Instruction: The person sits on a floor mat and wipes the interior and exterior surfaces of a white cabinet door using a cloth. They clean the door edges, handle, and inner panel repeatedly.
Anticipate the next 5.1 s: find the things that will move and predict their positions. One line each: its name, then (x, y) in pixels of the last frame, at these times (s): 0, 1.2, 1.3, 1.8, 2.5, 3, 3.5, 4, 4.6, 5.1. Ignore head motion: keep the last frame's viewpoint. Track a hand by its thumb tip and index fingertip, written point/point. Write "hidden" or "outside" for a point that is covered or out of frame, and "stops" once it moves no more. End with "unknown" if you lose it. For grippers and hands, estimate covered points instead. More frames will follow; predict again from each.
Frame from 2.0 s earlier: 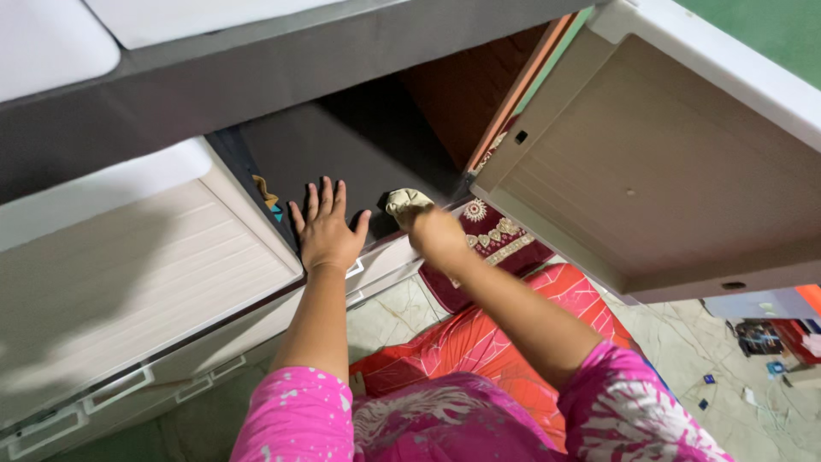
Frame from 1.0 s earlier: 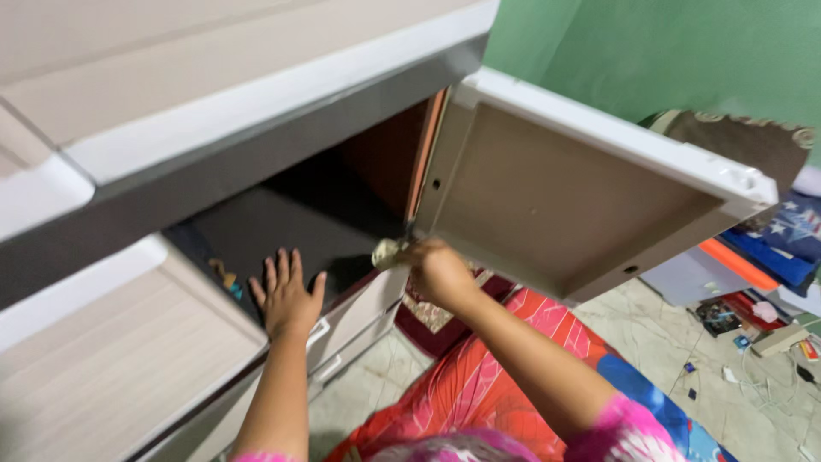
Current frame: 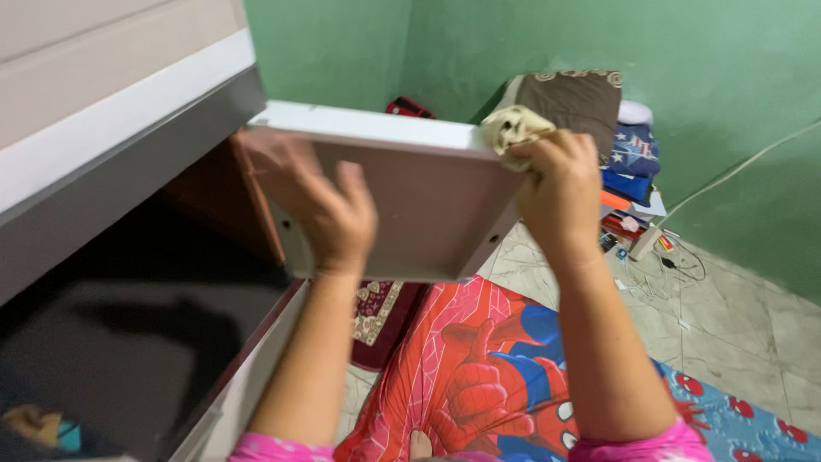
beige cloth: (513, 132) (470, 258) (484, 249) (498, 257) (555, 199) (514, 210) (452, 257) (442, 232) (337, 100) (363, 101)
white-framed cabinet door: (391, 199) (388, 191) (388, 189) (389, 188) (392, 187) (388, 186) (388, 191) (383, 188) (419, 212) (416, 208)
left hand: (346, 160)/(284, 132) (495, 152)/(491, 125) (494, 153)/(492, 126) (495, 154)/(491, 130) (497, 153)/(493, 129) (493, 152)/(488, 125) (490, 156)/(487, 122) (436, 224)/(433, 210) (333, 93)/(330, 87) (363, 100)/(358, 93)
right hand: (540, 171)/(518, 152) (476, 275)/(472, 265) (494, 272)/(490, 256) (503, 258)/(497, 240) (547, 241)/(558, 210) (520, 263)/(518, 236) (466, 288)/(465, 263) (479, 248)/(479, 212) (493, 186)/(501, 151) (501, 189)/(507, 153)

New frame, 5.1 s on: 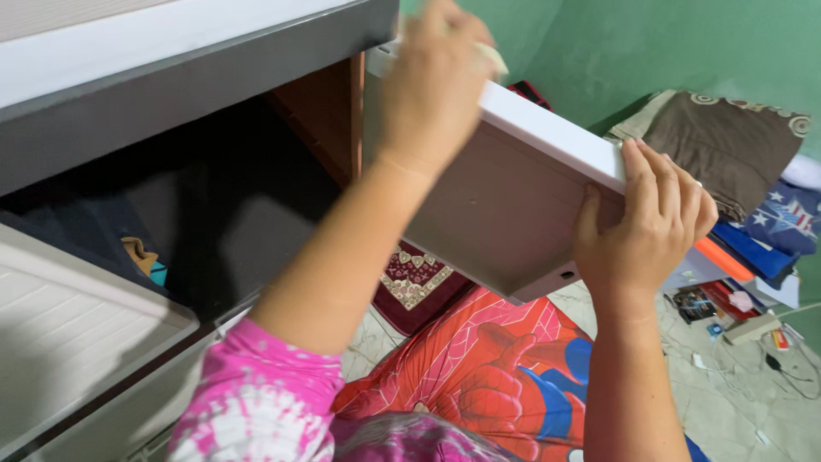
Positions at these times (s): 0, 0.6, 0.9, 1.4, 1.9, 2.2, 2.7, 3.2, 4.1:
beige cloth: (485, 59) (439, 65) (484, 125) (430, 128) (427, 121) (415, 170) (372, 188) (403, 156) (366, 220)
white-framed cabinet door: (500, 190) (503, 203) (510, 209) (491, 197) (492, 183) (497, 192) (480, 165) (488, 180) (473, 168)
left hand: (485, 58)/(483, 49) (442, 56)/(447, 48) (493, 130)/(483, 114) (437, 118)/(407, 95) (436, 116)/(415, 97) (418, 183)/(406, 169) (370, 205)/(374, 188) (401, 164)/(397, 147) (366, 231)/(365, 214)
right hand: (603, 195)/(626, 157) (597, 200)/(622, 159) (596, 200)/(625, 161) (600, 191)/(631, 152) (619, 185)/(641, 153) (602, 170)/(638, 152) (469, 99)/(490, 78) (479, 108)/(495, 86) (466, 108)/(480, 85)

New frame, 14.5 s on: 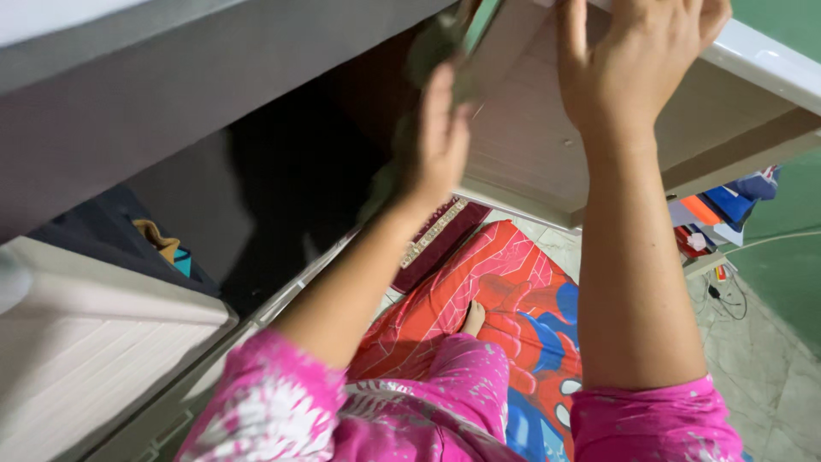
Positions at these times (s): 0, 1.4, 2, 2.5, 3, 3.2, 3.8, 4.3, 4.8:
beige cloth: (430, 64) (419, 125) (462, 57) (415, 144) (416, 207) (396, 210) (353, 180) (361, 179) (407, 128)
white-framed cabinet door: (609, 109) (594, 116) (604, 116) (606, 117) (616, 124) (610, 130) (602, 124) (595, 119) (624, 123)
left hand: (462, 111)/(447, 68) (542, 28)/outside (480, 93)/(466, 47) (438, 159)/(423, 146) (420, 176)/(412, 178) (384, 175)/(397, 162) (354, 165)/(334, 124) (354, 158)/(341, 136) (521, 44)/outside

